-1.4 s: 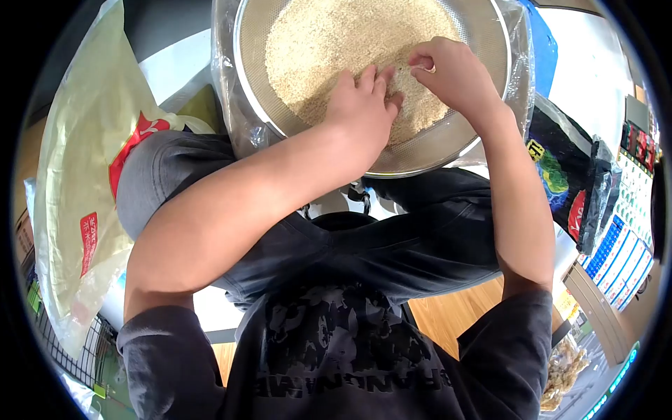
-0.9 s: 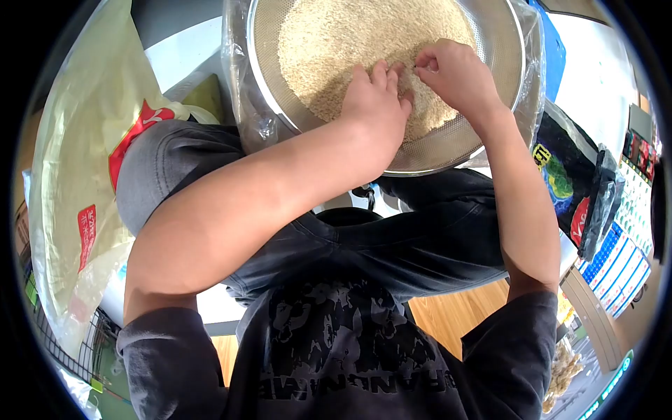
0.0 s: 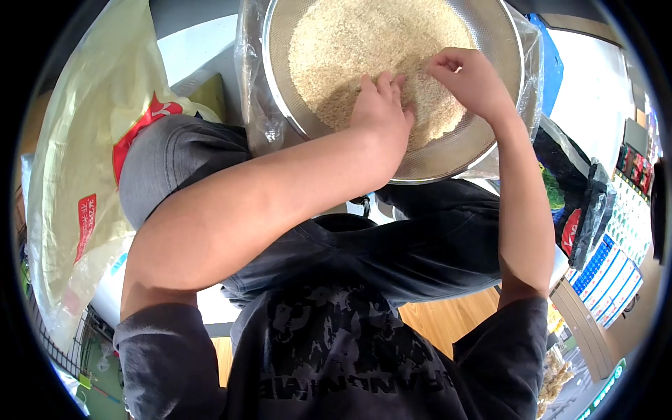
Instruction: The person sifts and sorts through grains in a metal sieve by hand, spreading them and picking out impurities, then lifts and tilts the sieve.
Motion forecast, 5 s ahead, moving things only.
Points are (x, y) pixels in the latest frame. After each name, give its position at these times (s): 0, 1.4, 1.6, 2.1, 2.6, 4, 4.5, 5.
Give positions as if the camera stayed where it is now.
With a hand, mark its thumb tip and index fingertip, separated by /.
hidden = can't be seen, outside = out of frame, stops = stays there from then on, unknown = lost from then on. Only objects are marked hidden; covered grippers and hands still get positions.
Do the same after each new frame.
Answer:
pile of pale grains: (378, 55) (397, 54) (403, 55) (397, 52) hidden (388, 50) stops
left hand: (367, 142)/(406, 100) (381, 129)/(396, 108) (402, 128)/(405, 111) (411, 110)/(428, 78) unknown
right hand: (432, 68)/(435, 69) (532, 78)/(527, 81) (526, 68)/(525, 71) (469, 73)/(468, 68) (463, 68)/(464, 64) (460, 68)/(462, 61) (458, 69)/(460, 61) (474, 65)/(469, 68)

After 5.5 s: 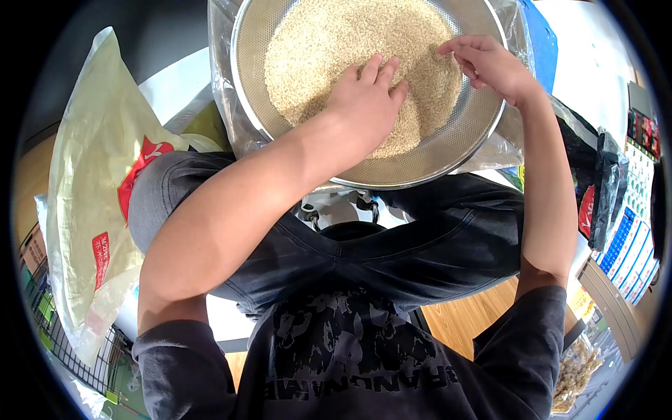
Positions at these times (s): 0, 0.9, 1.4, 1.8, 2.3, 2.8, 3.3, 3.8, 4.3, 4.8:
pile of pale grains: (359, 55) (378, 76) (388, 78) (380, 71) (389, 63) (375, 89) (377, 87) (370, 81) (364, 78) (364, 78)
left hand: (382, 113)/(400, 78) (417, 19)/(420, 22) (453, 31)/(457, 34) (419, 69)/(412, 78) (422, 115)/(417, 117) (399, 71)/(394, 74) (371, 59)/(371, 65) (340, 68)/(324, 73) (355, 44)/(370, 28) (329, 73)/(330, 69)
right hand: (455, 51)/(442, 53) (503, 14)/(484, 9) (501, 7)/outside (501, 10)/(484, 3) (461, 32)/(447, 31) (438, 58)/(428, 58) (422, 78)/(413, 75) (410, 70)/(404, 62) (394, 76)/(391, 68) (390, 71)/(390, 64)

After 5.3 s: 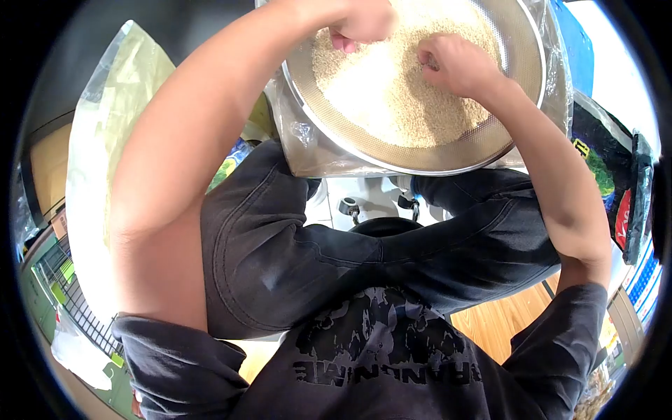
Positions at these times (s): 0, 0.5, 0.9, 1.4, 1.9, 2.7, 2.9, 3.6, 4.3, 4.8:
left hand: (378, 35)/(370, 39) outside (363, 57)/(353, 57) (434, 164)/(430, 143) (459, 167)/(450, 127) stops
right hand: (432, 66)/(435, 62) (432, 56)/(433, 55) (536, 56)/(545, 68) (562, 92)/(563, 92) (447, 67)/(446, 59) (449, 68)/(451, 62) (449, 67)/(451, 61) (447, 66)/(448, 63) stops

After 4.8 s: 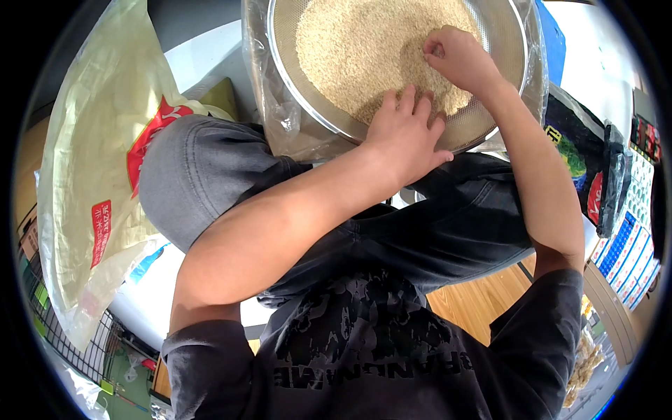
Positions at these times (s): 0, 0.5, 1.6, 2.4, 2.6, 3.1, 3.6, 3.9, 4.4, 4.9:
right hand: (429, 55)/(431, 48) (480, 41)/(485, 41) (436, 51)/(435, 44) (422, 48)/(419, 40) (420, 50)/(418, 41) (419, 52)/(419, 43) (419, 51)/(419, 44) (417, 51)/(419, 45) (417, 52)/(418, 49) (421, 56)/(416, 58)

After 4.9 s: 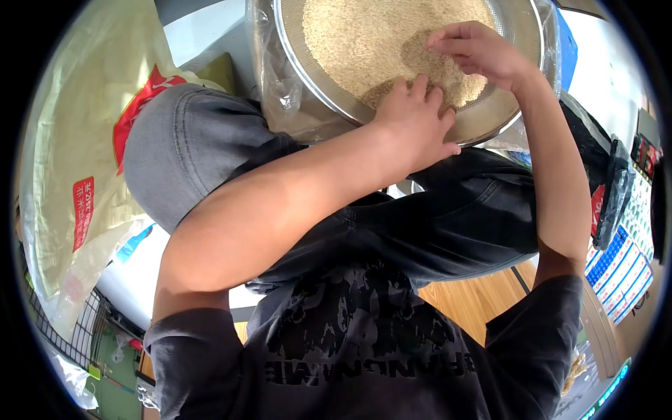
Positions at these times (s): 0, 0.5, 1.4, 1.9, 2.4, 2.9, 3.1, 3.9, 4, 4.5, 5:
pile of pale grains: (395, 38) (395, 38) (395, 38) (400, 38) (397, 43) (402, 49) (401, 52) (423, 57) (418, 54) (433, 51) (433, 51)
left hand: (454, 145)/(444, 109) (450, 147)/(446, 110) (433, 158)/(436, 123) (431, 160)/(434, 126) (435, 161)/(438, 127) (428, 163)/(433, 129) (433, 162)/(432, 130) (348, 60)/(342, 59) (334, 48)/(331, 47) (357, 58)/(341, 64) (369, 56)/(351, 69)
right hand: (436, 43)/(429, 45) (517, 78)/(514, 78) (457, 71)/(456, 70) (413, 94)/(406, 99) (434, 8)/(420, 4) (436, 92)/(430, 93) (432, 82)/(425, 83) (406, 99)/(400, 105) (406, 92)/(400, 97) (381, 85)/(374, 79) (380, 81)/(377, 71)

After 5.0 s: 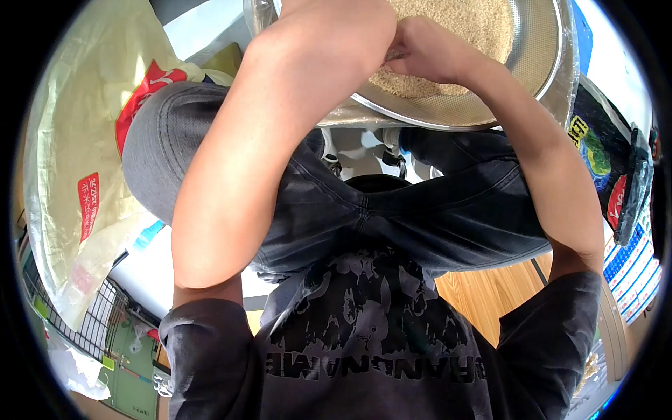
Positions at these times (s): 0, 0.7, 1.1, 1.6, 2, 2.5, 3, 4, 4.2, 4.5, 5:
left hand: (370, 31)/(353, 46) (366, 31)/(355, 44) (368, 51)/(371, 49) (373, 49)/(375, 44) (331, 34)/(331, 33) (357, 15)/(349, 26) (331, 28)/(319, 34) (328, 26)/(315, 37) (335, 24)/(325, 38) (326, 28)/(319, 36) (334, 28)/(334, 31)
right hand: (389, 62)/(386, 52) (398, 48)/(393, 40) (571, 68)/(571, 61) (577, 77)/(579, 72) (403, 54)/(393, 40) (392, 40)/(388, 28) (374, 17)/(364, 17) (377, 67)/(371, 65) stops

